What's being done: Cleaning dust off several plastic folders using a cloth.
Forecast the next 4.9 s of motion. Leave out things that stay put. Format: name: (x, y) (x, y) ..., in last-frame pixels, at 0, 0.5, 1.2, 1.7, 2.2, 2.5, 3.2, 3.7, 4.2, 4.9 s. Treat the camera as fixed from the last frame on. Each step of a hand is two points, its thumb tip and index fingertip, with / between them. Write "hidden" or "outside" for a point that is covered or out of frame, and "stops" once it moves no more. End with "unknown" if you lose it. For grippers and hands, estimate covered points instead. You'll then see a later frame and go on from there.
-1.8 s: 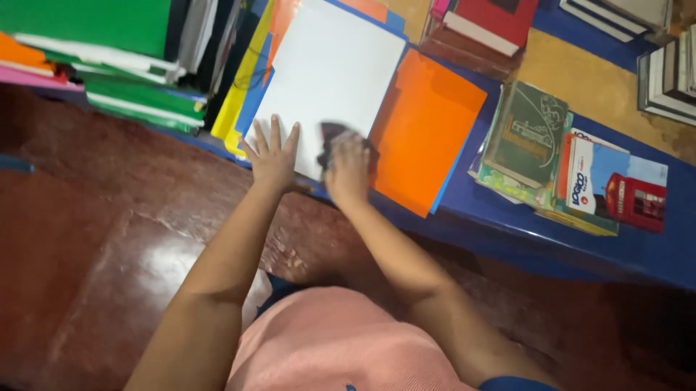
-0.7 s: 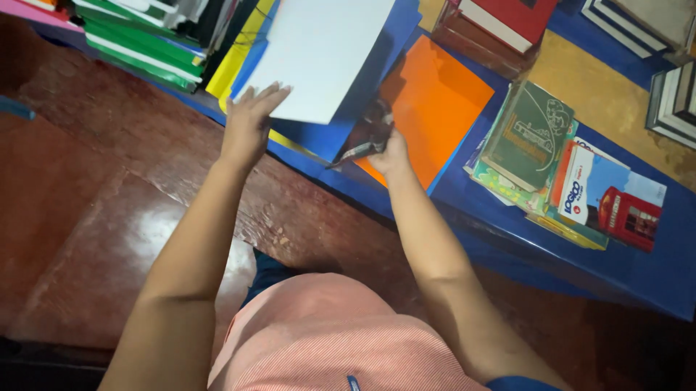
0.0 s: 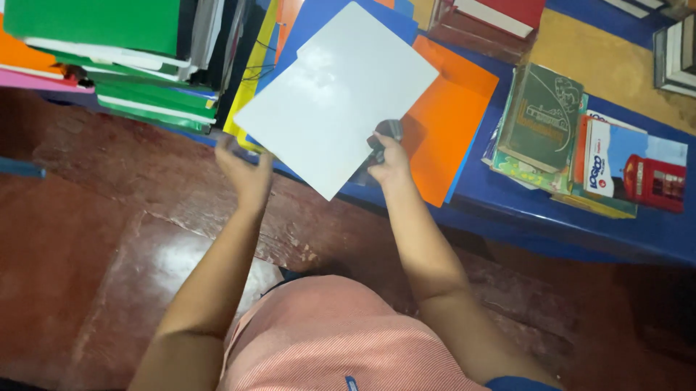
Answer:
dark red patterned cloth: (384, 139) (403, 126) (459, 120) (496, 116) (456, 160) (485, 157) (454, 159) (485, 159) (415, 81) (372, 20)
white plastic folder: (337, 100) (329, 94) (383, 66) (402, 93) (436, 91) (451, 115) (429, 115) (441, 118) stops
left hand: (269, 157)/(232, 135) (285, 146)/(251, 118) (308, 118)/(271, 98) (349, 155)/(320, 131) (403, 154)/(375, 134) (420, 183)/(409, 174) (395, 178)/(386, 174) (421, 184)/(389, 189) (318, 165)/(300, 135) (295, 152)/(289, 107)
right hand: (379, 127)/(378, 134) (427, 109)/(412, 116) (403, 109)/(385, 94) (509, 102)/(499, 101) (462, 148)/(465, 143) (473, 154)/(481, 149) (453, 158)/(462, 153) (479, 155)/(490, 155) (407, 84)/(434, 57) (342, 25)/(362, 2)

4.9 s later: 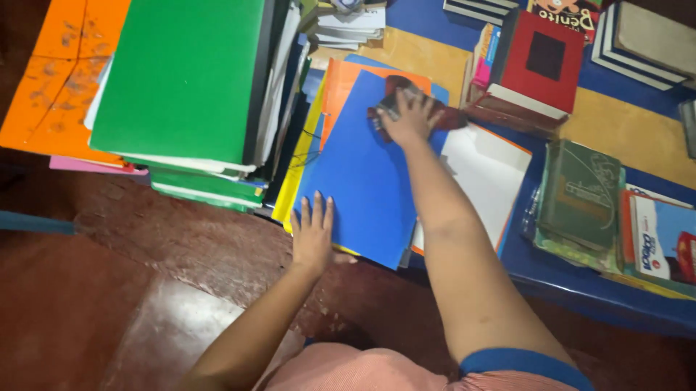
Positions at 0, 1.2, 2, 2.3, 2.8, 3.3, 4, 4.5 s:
dark red patterned cloth: (408, 106) (379, 244) (432, 228) (418, 238) (485, 189) hidden hidden (436, 230)
royal blue plastic folder: (364, 174) (364, 174) (388, 190) (389, 201) (370, 206) (383, 151) (402, 151) (379, 171)
left hand: (337, 237)/(333, 196) (345, 252)/(347, 215) (372, 279)/(383, 266) (344, 271)/(355, 268) (318, 275)/(285, 255) (312, 213)/(284, 197) (317, 211)/(295, 199) (331, 226)/(307, 213)
right hand: (380, 111)/(397, 90) (372, 269)/(362, 241) (426, 217)/(423, 221) (410, 231)/(412, 228) (498, 175)/(478, 177) (395, 195)/(379, 196) (409, 158)/(397, 154) (445, 214)/(435, 216)

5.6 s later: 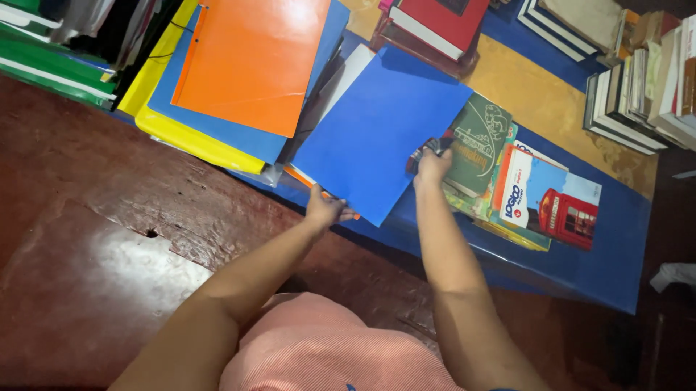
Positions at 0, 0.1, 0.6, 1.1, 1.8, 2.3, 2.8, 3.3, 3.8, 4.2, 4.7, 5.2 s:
dark red patterned cloth: (431, 152) (424, 153) (398, 140) (399, 148) (401, 131) (287, 101) (295, 30) (234, 17) (202, 115) (284, 113) (280, 131) (385, 131)
royal blue plastic folder: (383, 130) (380, 131) (360, 127) stops
orange plastic folder: (252, 56) (252, 56) (252, 56) (252, 56) (252, 56) (252, 56) (252, 56) (252, 56) (252, 56) (252, 56) (239, 78) (303, 121)
left hand: (340, 199)/(324, 187) (335, 198)/(320, 188) (319, 194)/(302, 182) (319, 190)/(301, 177) (309, 196)/(301, 190) (240, 144)/(228, 100) (189, 154)/(206, 131) (185, 153)/(201, 129) (175, 147)/(175, 126) (196, 137)/(152, 99) (192, 153)/(177, 126) (226, 179)/(220, 153)
right hand: (422, 148)/(435, 144) (417, 149)/(430, 143) (393, 139)/(408, 133) (395, 152)/(406, 144) (409, 118)/(422, 118) (295, 105)/(292, 82) (288, 35)/(297, 9) (232, 29)/outside (205, 142)/(197, 107) (278, 124)/(290, 98) (285, 148)/(278, 123) (368, 125)/(365, 116)

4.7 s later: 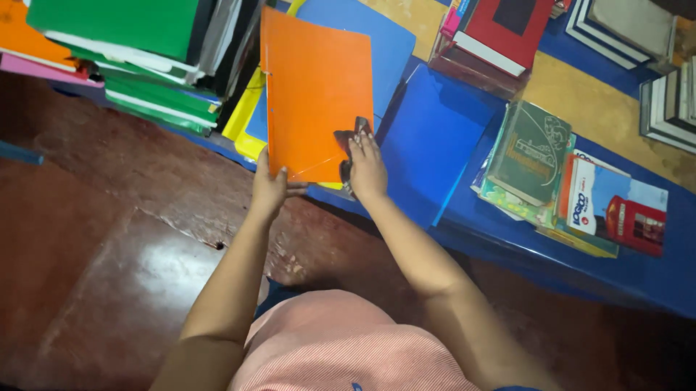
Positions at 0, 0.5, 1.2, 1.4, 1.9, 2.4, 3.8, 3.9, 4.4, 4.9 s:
dark red patterned cloth: (352, 147) (451, 143) (439, 169) (463, 138) (285, 94) (379, 157) (443, 173) stops
orange plastic folder: (319, 100) (375, 137) (368, 108) (375, 135) (367, 120) (314, 117) (421, 141) stops
left hand: (283, 170)/(268, 146) (309, 193)/(301, 168) (309, 166)/(295, 143) (294, 179)/(290, 154) (264, 154)/(269, 136) (235, 148)/(236, 125) (358, 182)/(357, 182) (360, 181)/(357, 182) (364, 188)/(352, 188) (386, 206)/(364, 199)
right hand: (356, 162)/(351, 139) (434, 138)/(431, 130) (452, 145)/(427, 138) (461, 126)/(437, 117) (394, 115)/(373, 111) (382, 134)/(371, 134) (443, 172)/(454, 165) (447, 175)/(456, 165) stops

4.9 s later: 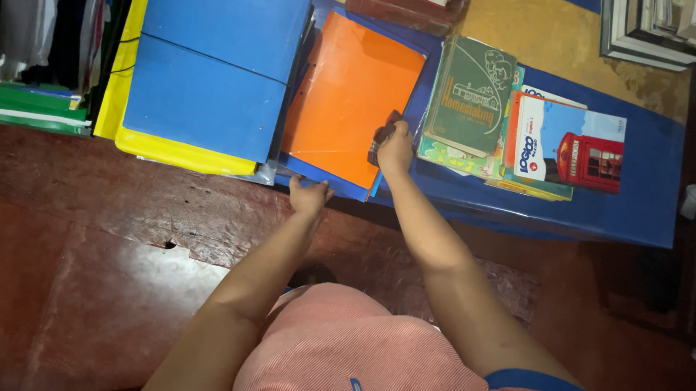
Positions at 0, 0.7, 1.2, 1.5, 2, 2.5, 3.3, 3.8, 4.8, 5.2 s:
dark red patterned cloth: (385, 135) (384, 127) (259, 118) (287, 105) (288, 106) (288, 132) (187, 95) (294, 25) (244, 134) (263, 128)
light blue folder with elastic band: (215, 61) (215, 61) (215, 61) (218, 50) (207, 35) (201, 53) (202, 100) (195, 99) (209, 95) (194, 99)
left hand: (326, 181)/(302, 175) (340, 205)/(332, 206) (184, 127)/(146, 97) (190, 138)/(136, 89) (190, 130)/(135, 80) (155, 116)/(126, 82) (129, 157)/(126, 134) (127, 157)/(129, 135) (182, 190)/(186, 192) (198, 188)/(189, 185)
right hand: (390, 139)/(397, 125) (388, 127)/(401, 114) (250, 139)/(247, 108) (261, 120)/(276, 90) (273, 106)/(284, 80) (292, 131)/(301, 112) (158, 109)/(150, 78) (273, 21)/(305, 5) (211, 139)/(227, 111) (251, 134)/(257, 109)

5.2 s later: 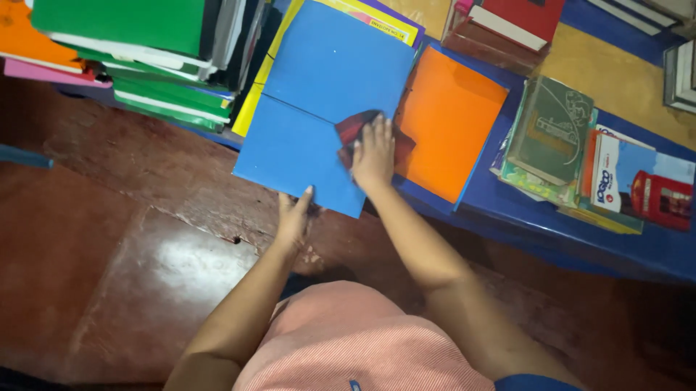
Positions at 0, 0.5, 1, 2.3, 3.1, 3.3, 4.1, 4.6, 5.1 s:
dark red patterned cloth: (370, 139) (364, 126) hidden (429, 143) (482, 131) (487, 124) (507, 137) (485, 131) (505, 121)
light blue folder with elastic band: (324, 109) (315, 107) (349, 94) (350, 111) (424, 96) (440, 96) (458, 137) (449, 124) (449, 124)
yellow folder with printed cover: (364, 16) (364, 16) (364, 16) (364, 16) (364, 16) (364, 16) (305, 80) (277, 51) (239, 77)
left hand: (309, 187)/(297, 184) (307, 171)/(291, 162) (305, 164)/(295, 153) (303, 168)/(298, 155) (312, 101)/(311, 110) (363, 127)/(351, 124) (353, 154)/(355, 102) (306, 87)/(315, 41) (215, 68)/(223, 43)
right hand: (358, 143)/(367, 122) (368, 132)/(372, 116) (391, 103)/(384, 99) (430, 124)/(429, 124) (483, 121)/(497, 115) (488, 114)/(503, 108) (501, 132)/(509, 126) (485, 130)/(486, 122) (504, 128)/(510, 116)

